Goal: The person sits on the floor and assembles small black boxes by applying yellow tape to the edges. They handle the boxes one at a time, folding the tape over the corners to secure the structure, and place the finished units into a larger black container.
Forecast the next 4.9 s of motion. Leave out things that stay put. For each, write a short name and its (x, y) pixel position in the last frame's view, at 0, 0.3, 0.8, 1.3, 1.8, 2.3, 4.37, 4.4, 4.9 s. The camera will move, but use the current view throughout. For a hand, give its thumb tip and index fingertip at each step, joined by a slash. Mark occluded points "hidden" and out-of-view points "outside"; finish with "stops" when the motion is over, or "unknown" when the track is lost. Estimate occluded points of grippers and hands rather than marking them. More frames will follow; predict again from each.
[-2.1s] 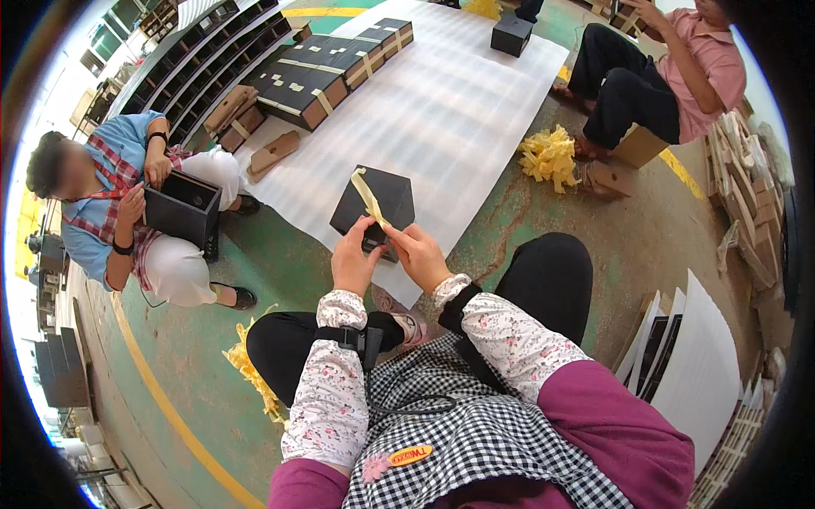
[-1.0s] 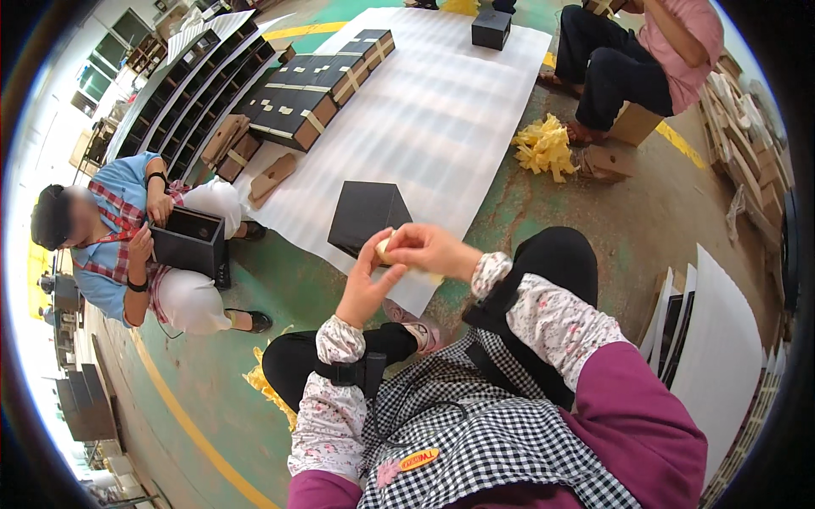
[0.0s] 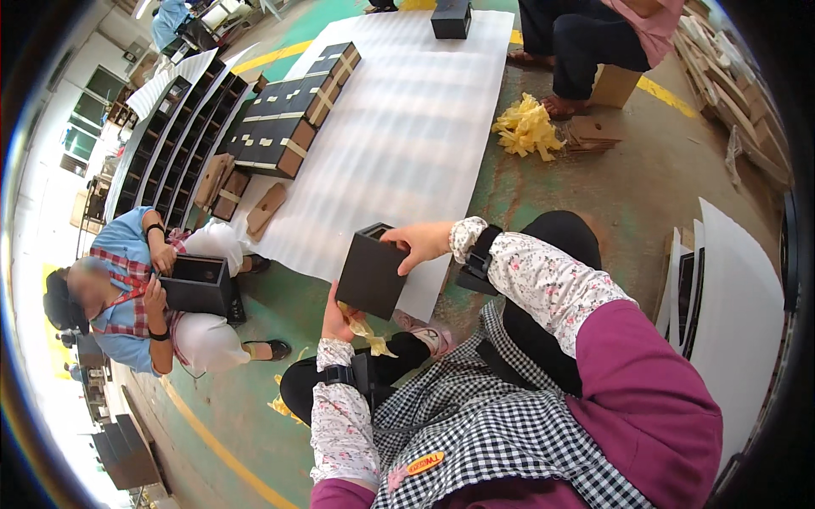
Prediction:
black box with round hole: (373, 271) (391, 254) (536, 77) (760, 228) (748, 413) hidden hidden hidden hidden
black box with round hole: (267, 153) (267, 153) (267, 153) (267, 153) (267, 153) (267, 153) (286, 137) (287, 137) (293, 138)
brown cardboard panel with hole: (290, 159) (290, 159) (290, 159) (290, 159) (290, 159) (290, 159) (298, 133) (300, 133) (306, 131)
yellow masking tape strip: (365, 331) (377, 338) (334, 326) (335, 300) (370, 277) (400, 234) hidden hidden hidden
left hand: (332, 282)/(350, 291) (373, 287)/(377, 285) (297, 282)/(300, 269) (314, 243)/(319, 235) (357, 214)/(367, 213) (399, 217)/(399, 187) (291, 164)/(284, 150) (291, 161)/(284, 148) (297, 150)/(288, 137)
right hand: (402, 274)/(388, 245) (404, 229)/(415, 245) (565, 97)/(536, 96) (770, 253)/(761, 242) (730, 312)/(733, 312) (761, 289)/(766, 284) (440, 235)/(438, 236) (441, 229)/(440, 231) (427, 211)/(427, 213)

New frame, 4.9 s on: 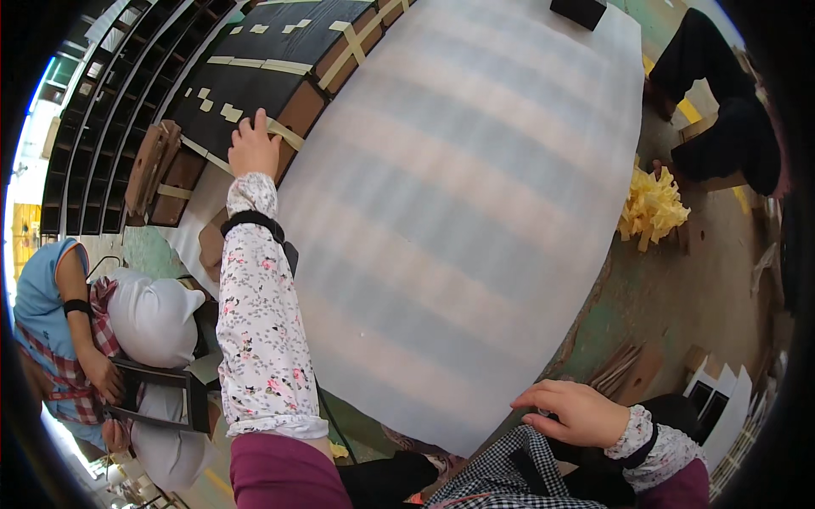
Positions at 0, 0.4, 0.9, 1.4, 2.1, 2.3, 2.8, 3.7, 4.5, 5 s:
black box with round hole: (270, 117) (272, 120) (273, 138) (441, 349) (445, 390) (443, 392) (443, 395) (448, 410) (443, 433) (447, 411)
brown cardboard panel with hole: (297, 121) (300, 111) (312, 135) (389, 302) (404, 331) (401, 333) (413, 343) (431, 343) (433, 356) (443, 346)
yellow masking tape strip: (285, 134) (306, 166) (350, 232) (423, 334) (441, 369) (445, 377) (455, 390) (458, 372) (372, 388) (304, 368)
left hand: (276, 139)/(262, 112) (282, 139)/(284, 125) (286, 163)/(286, 161) (386, 340)/(381, 336) (449, 411)/(425, 395) (447, 410)/(422, 393) (452, 411)/(428, 395) (462, 406)/(437, 391) (382, 393)/(396, 391) (301, 375)/(330, 379)
right hand: (530, 421)/(522, 407) (520, 435)/(511, 420) (527, 452)/(518, 436) (503, 432)/(498, 399) (447, 375)/(451, 341) (444, 379)/(454, 347) (481, 354)/(465, 359) (489, 354)/(486, 341) (467, 414)/(466, 392) (457, 409)/(451, 392)

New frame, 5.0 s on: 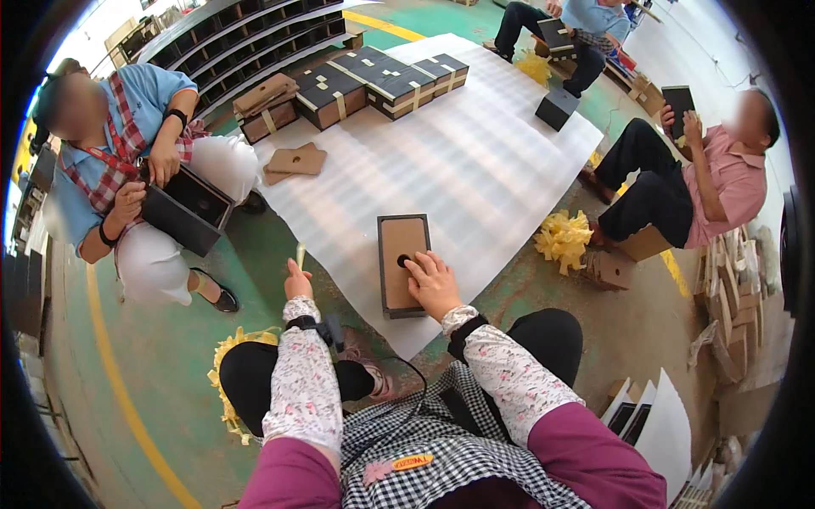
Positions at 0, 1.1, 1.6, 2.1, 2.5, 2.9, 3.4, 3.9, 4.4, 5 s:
black box with round hole: (405, 265) (398, 274) (402, 267) (398, 260) (383, 248) (390, 252) (383, 256) stops
brown cardboard panel with hole: (404, 262) (398, 265) (405, 261) (411, 256) (417, 255) (423, 267) (420, 302) (647, 247) (575, 353) (577, 337)
yellow masking tape strip: hidden hidden hidden hidden (358, 235) (375, 236) (370, 238) (363, 237) stops
left hand: (295, 260)/(312, 276) (403, 314)/(368, 272) (409, 324)/(374, 267) (406, 320)/(381, 250) (385, 283)/(386, 252) (402, 286)/(396, 251) (400, 283)/(389, 249) (391, 281)/(381, 248) (373, 275)/(369, 243) (381, 280)/(375, 247)
right hand: (409, 279)/(408, 262) (380, 280)/(401, 282) (386, 275)/(407, 279) (401, 255)/(412, 266) (412, 251)/(404, 258) (414, 270)/(403, 279) (417, 293)/(415, 302) (643, 253)/(639, 235) (568, 342)/(566, 356) (626, 292)/(623, 285)

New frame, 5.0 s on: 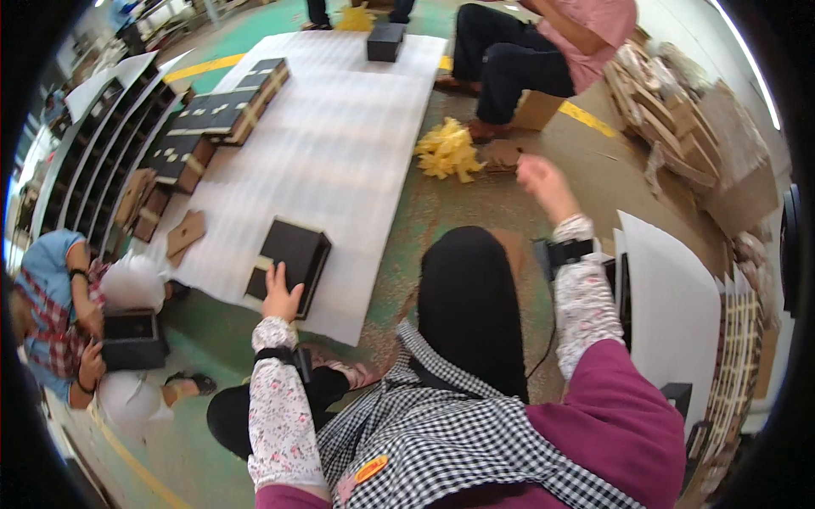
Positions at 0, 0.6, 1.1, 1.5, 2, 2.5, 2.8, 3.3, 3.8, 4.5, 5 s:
black box with round hole: (288, 266) (288, 261) (288, 261) (288, 261) (288, 261) (301, 272) (284, 271) (279, 270) (268, 266) stops
yellow masking tape strip: hidden (288, 305) (299, 239) (288, 276) (303, 229) (310, 212) (316, 215) (321, 244) stops
yellow masking tape strip: (262, 263) (262, 264) (262, 264) (262, 264) (262, 264) (274, 264) (275, 248) (273, 252) (272, 246) stops
left hand: (299, 287)/(280, 263) (272, 289)/(271, 269) (301, 276)/(315, 266) (288, 279)/(295, 271) (291, 273)/(310, 271) (290, 301)/(301, 301) (263, 288)/(267, 293) (322, 308)/(291, 273) (326, 283)/(298, 257) (326, 278)/(297, 254) unknown
right hand: (524, 169)/(520, 164) (310, 311)/(285, 285) (306, 248)/(309, 264) (302, 284)/(316, 289) (312, 238)/(313, 240) (320, 223)/(324, 226) (326, 226)/(322, 216) (332, 245)/(326, 245) (329, 249)/(318, 242) (340, 252)/(323, 243) (337, 249)/(319, 238)

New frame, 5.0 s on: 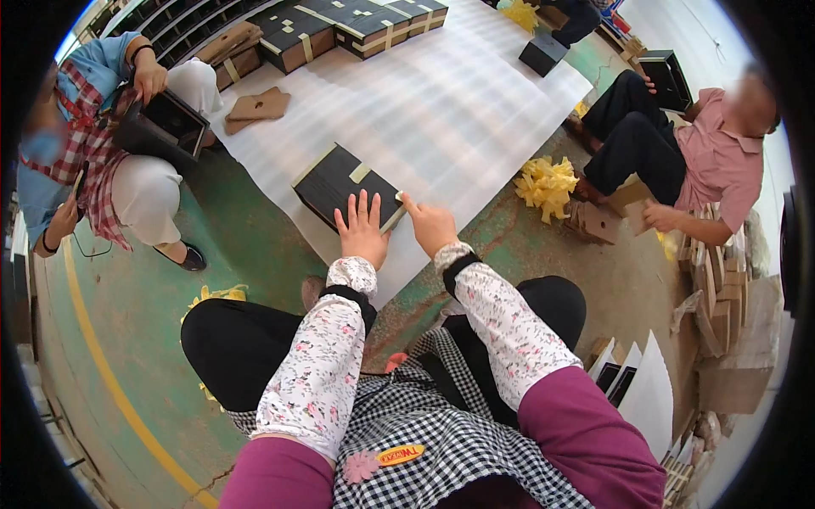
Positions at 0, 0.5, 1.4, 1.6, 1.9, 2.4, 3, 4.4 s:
yellow masking tape strip: (401, 196) (402, 195) (441, 195) (430, 190) (408, 209) (421, 211) (408, 210) (410, 190)
right hand: (416, 214)/(405, 194) (416, 216)/(407, 198) (438, 212)/(431, 206) (429, 203)/(427, 191) (403, 212)/(397, 207) (421, 220)/(417, 211) (403, 215)/(399, 206) (412, 195)/(404, 216)

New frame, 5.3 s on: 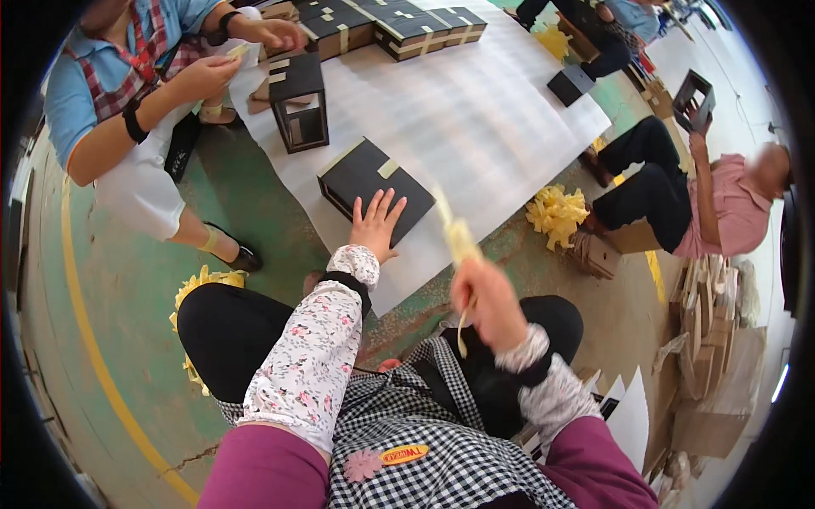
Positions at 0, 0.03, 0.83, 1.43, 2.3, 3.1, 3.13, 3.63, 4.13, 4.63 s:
black box with round hole: (374, 191) (377, 192) (403, 195) (374, 193) (365, 197) (370, 195) (370, 195) (362, 193) (367, 192) (370, 194)
yellow masking tape strip: (458, 238) (472, 225) (422, 237) (462, 232) (462, 207) (440, 226) (440, 226) (404, 212) (376, 202) (409, 276)
yellow masking tape strip: (387, 168) (390, 168) (413, 173) (385, 168) (376, 212) (381, 212) (381, 212) (395, 212) (396, 233) (396, 251)
left hand: (397, 253)/(406, 199) (396, 254)/(405, 199) (408, 219)/(419, 227) (358, 207)/(358, 209) (373, 196)/(361, 168) (377, 219)/(374, 195) (377, 219)/(374, 195) (360, 232)/(348, 181) (364, 234)/(352, 183) (367, 231)/(357, 181)
right hand: (465, 259)/(456, 284) (479, 247)/(463, 270) (439, 245)/(428, 242) (470, 218)/(463, 228) (475, 211)/(460, 214) (443, 228)/(438, 230) (442, 229)/(437, 231) (416, 224)/(412, 217) (378, 221)/(381, 216) (414, 291)/(413, 288)

